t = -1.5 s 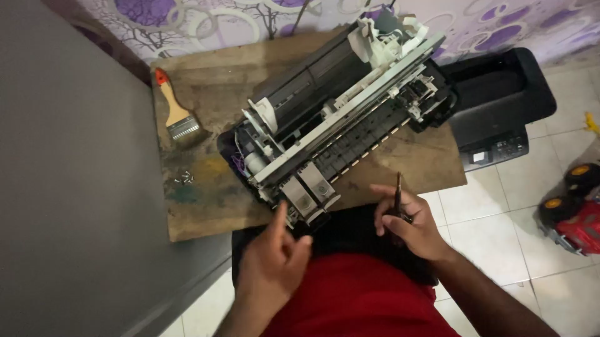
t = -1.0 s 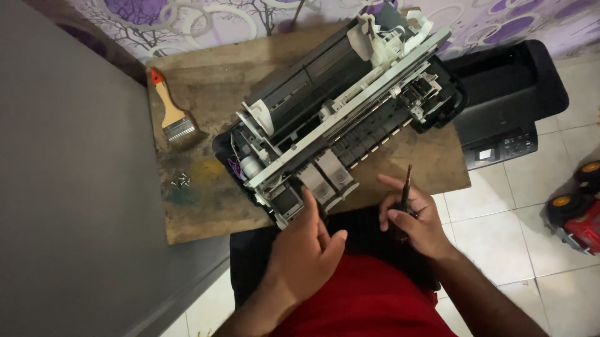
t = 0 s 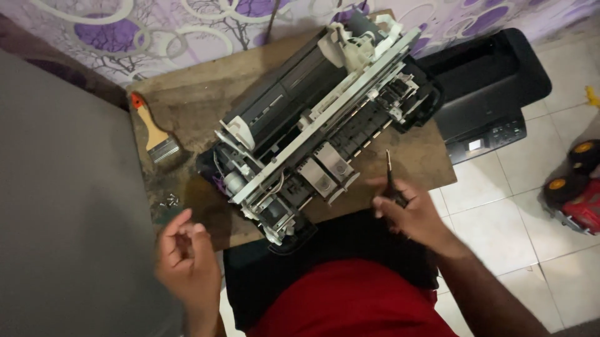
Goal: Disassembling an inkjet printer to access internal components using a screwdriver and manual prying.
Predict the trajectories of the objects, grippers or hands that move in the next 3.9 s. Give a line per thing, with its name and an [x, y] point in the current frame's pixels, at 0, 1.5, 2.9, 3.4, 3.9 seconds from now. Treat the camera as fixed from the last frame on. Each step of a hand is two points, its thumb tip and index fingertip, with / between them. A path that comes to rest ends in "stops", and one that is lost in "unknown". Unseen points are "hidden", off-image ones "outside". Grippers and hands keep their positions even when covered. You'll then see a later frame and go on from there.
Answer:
black and red screwdriver: [395, 197] [409, 163] stops
left hand: [195, 227]/[187, 212] [292, 243]/[233, 218] stops
right hand: [375, 200]/[366, 183] [412, 55]/[416, 49] [413, 46]/[416, 59] [408, 59]/[422, 69] [406, 46]/[407, 60]

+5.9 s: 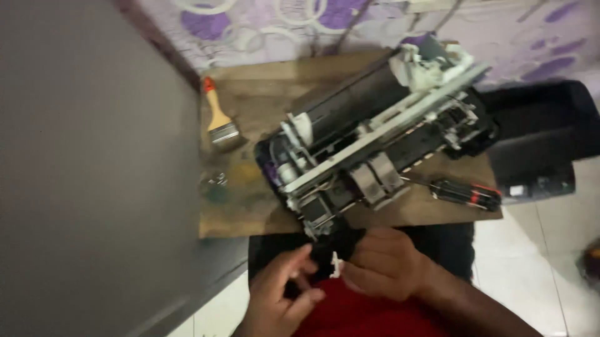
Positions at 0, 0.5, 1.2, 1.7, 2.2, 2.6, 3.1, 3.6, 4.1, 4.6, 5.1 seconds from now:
opened inkjet printer chassis: [373, 133] [373, 133] [373, 133] [373, 133] [373, 133] [373, 133] [373, 133] [372, 144] [390, 159] [395, 165] [383, 160]
black and red screwdriver: [459, 193] [459, 193] [459, 193] [456, 192] [451, 194] [456, 198] [472, 209] [439, 257] [461, 247] [450, 263] [417, 269]
small white plastic clip: [336, 265] [235, 207] [224, 164] stops
left hand: [316, 285]/[308, 250] [232, 213]/[238, 192] [219, 170]/[215, 150] [257, 203]/[255, 187] [267, 193]/[265, 178] [266, 190]/[263, 176] [260, 192]/[255, 168] [255, 178]/[264, 175] [284, 220]/[287, 229] [302, 232]/[295, 251] [267, 200]/[272, 217]
right hand: [347, 274]/[344, 266] [332, 243]/[330, 245] [410, 225]/[408, 222] [456, 191]/[460, 171] [435, 196]/[437, 181] [439, 197]/[447, 195] [445, 205]/[456, 207] [418, 252]/[421, 254] [443, 244]/[430, 233] [435, 260]/[419, 241] [410, 272]/[386, 249]

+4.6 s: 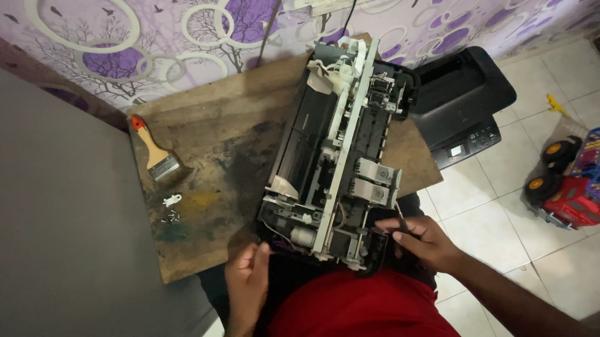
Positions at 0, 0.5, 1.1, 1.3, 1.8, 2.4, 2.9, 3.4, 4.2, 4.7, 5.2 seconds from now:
opened inkjet printer chassis: [337, 157] [323, 157] [308, 153] [304, 146] [333, 149] [362, 166] [361, 159] [347, 164] [333, 170] [302, 170] [291, 159]
black and red screwdriver: [409, 234] [380, 248] [341, 241] [335, 244] [387, 244] [464, 259] [456, 260] [471, 201] [474, 228] [419, 135] [401, 110]
left hand: [267, 246]/[265, 266] [225, 225]/[234, 240] [207, 223]/[196, 212] [205, 221]/[199, 208] [264, 245]/[254, 235] [298, 247]/[300, 251] [320, 150]/[297, 162] [315, 186]/[302, 190] [300, 199]/[302, 185] [281, 225]/[275, 200] unknown
right hand: [395, 235]/[378, 222] [373, 254]/[347, 239] [328, 251]/[308, 242] [322, 250]/[305, 236] [377, 249]/[358, 226] [442, 242]/[429, 220] [435, 244]/[430, 233] [461, 183]/[450, 173] [461, 205]/[457, 205] [411, 143]/[420, 152] [396, 119]/[409, 127]

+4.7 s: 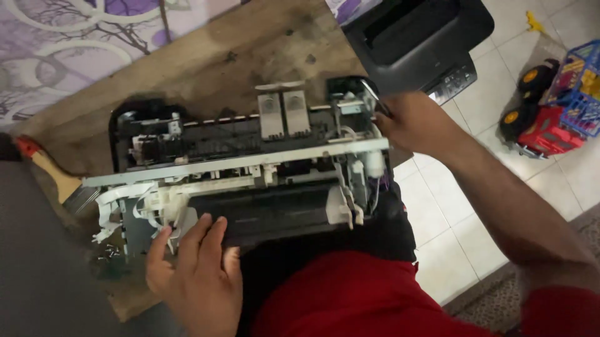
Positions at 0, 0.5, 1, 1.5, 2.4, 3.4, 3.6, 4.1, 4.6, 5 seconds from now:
opened inkjet printer chassis: [253, 168] [240, 152] [250, 153] [232, 151] stops
black and red screwdriver: [382, 108] [361, 76] [368, 79] [456, 101] [421, 93] [372, 133] [369, 134] [373, 131] [368, 132] [378, 135]
right hand: [376, 116]/[386, 125] [356, 87]/[372, 96] [361, 88]/[367, 93] [391, 129]/[384, 124] [374, 143]/[393, 51] [339, 150]/[337, 102] [338, 149]/[333, 107] [342, 147]/[337, 103] [343, 166]/[334, 115] [322, 158]/[362, 108]

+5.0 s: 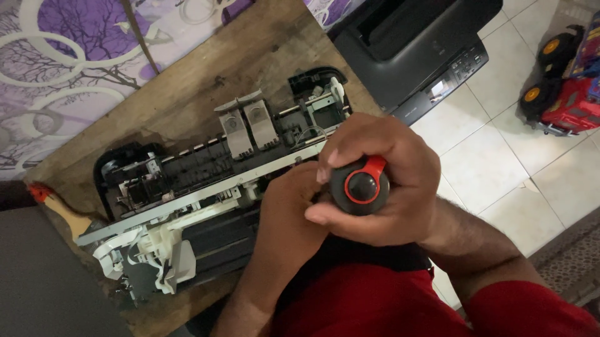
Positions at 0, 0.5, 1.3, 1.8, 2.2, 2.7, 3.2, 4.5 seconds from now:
black and red screwdriver: [358, 186] [363, 187] [368, 187] [367, 202] [389, 216] [374, 202] [375, 211] [371, 204]
left hand: [328, 196]/[340, 197] [335, 187]/[341, 199] [341, 187]/[335, 197] [343, 198]/[334, 202] [340, 192]/[347, 208] [342, 195]/[341, 173] [340, 182]/[329, 183] [341, 192]/[344, 181]
right hand: [303, 212]/[336, 162] [307, 199]/[343, 161] [333, 210]/[334, 186] [319, 239]/[338, 143] [396, 222]/[350, 210] [351, 224]/[352, 172] [348, 262]/[357, 167] [341, 232]/[346, 157]

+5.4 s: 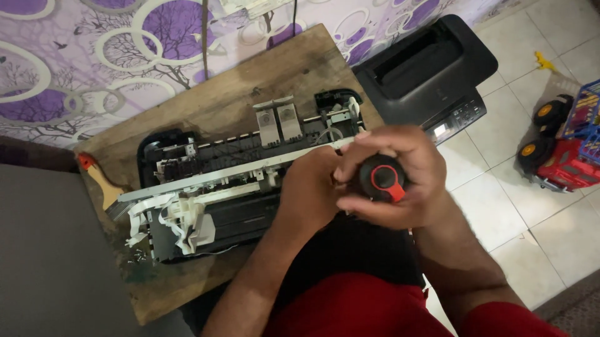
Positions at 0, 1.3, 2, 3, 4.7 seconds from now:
black and red screwdriver: [380, 179] [372, 157] [369, 166] [366, 153] [475, 176]
left hand: [353, 186]/[341, 188] [350, 188]/[354, 184] [354, 179]/[351, 174] [346, 182]/[353, 171] [363, 186]/[360, 180]
right hand: [338, 205]/[363, 133] [335, 187]/[368, 101] [329, 198]/[360, 129] [329, 193]/[355, 124] [455, 197]/[469, 147]

